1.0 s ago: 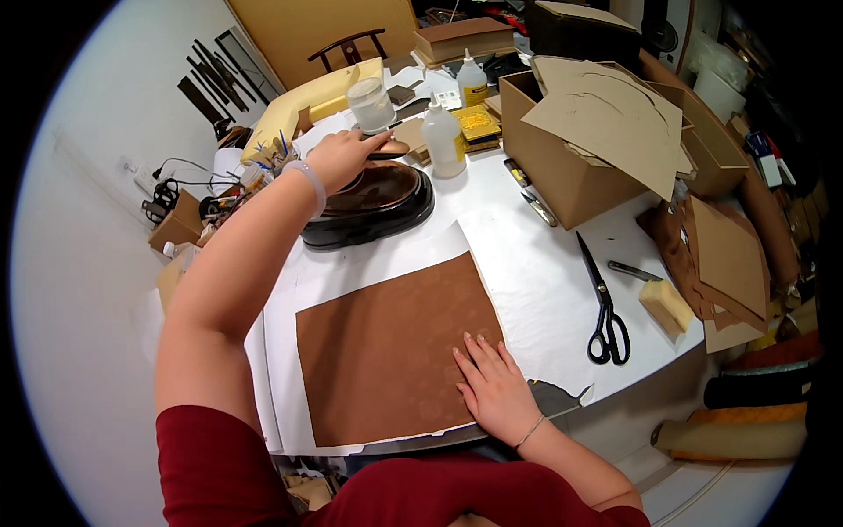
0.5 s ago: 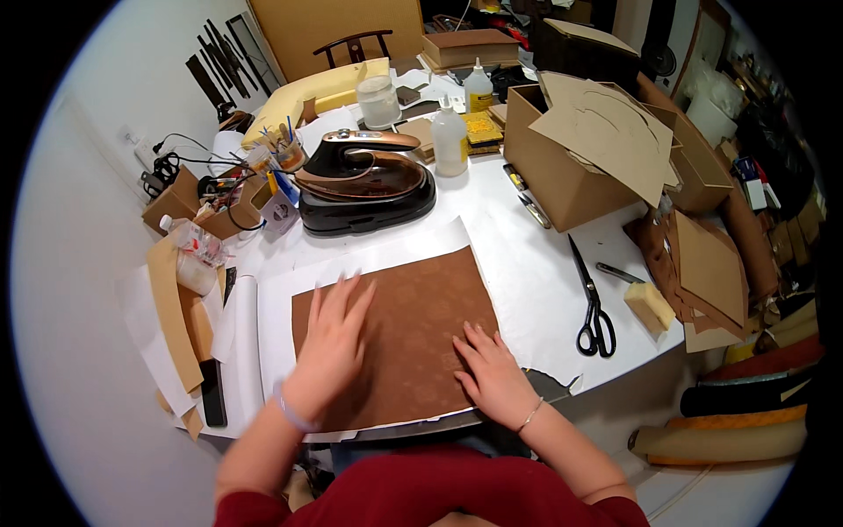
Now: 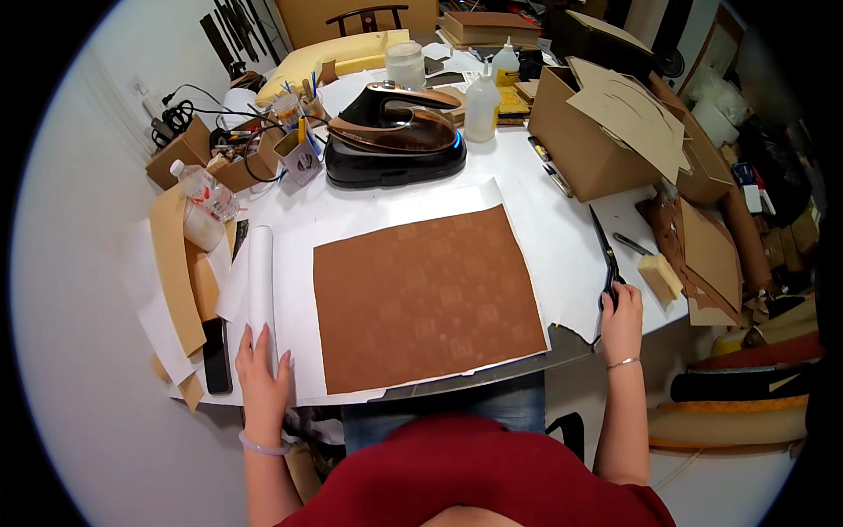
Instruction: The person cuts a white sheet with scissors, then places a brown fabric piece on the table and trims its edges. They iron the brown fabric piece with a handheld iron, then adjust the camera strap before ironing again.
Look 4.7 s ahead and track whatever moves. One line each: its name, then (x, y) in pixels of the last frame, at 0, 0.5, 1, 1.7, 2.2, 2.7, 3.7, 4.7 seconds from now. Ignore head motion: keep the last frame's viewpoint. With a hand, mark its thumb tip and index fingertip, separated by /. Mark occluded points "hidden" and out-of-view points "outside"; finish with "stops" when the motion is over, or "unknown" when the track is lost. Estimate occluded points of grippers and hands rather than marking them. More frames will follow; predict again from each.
black and copper cordless iron: (395, 124) (395, 124) (395, 124) (371, 123) (389, 310) (426, 288) (393, 297) (432, 293)
left hand: (282, 359)/(263, 328) (293, 359)/(275, 328) (283, 366)/(269, 336) (291, 367)/(280, 339) (292, 364)/(280, 335) (289, 364)/(278, 336) (288, 362)/(277, 334) (348, 321)/(323, 271)
right hand: (609, 300)/(618, 285) (615, 296)/(626, 283) (443, 132)/(457, 89) (366, 101)/(390, 77) (373, 287)/(379, 264) (411, 260)/(422, 239) (389, 293)/(374, 267) (407, 245)/(420, 222)

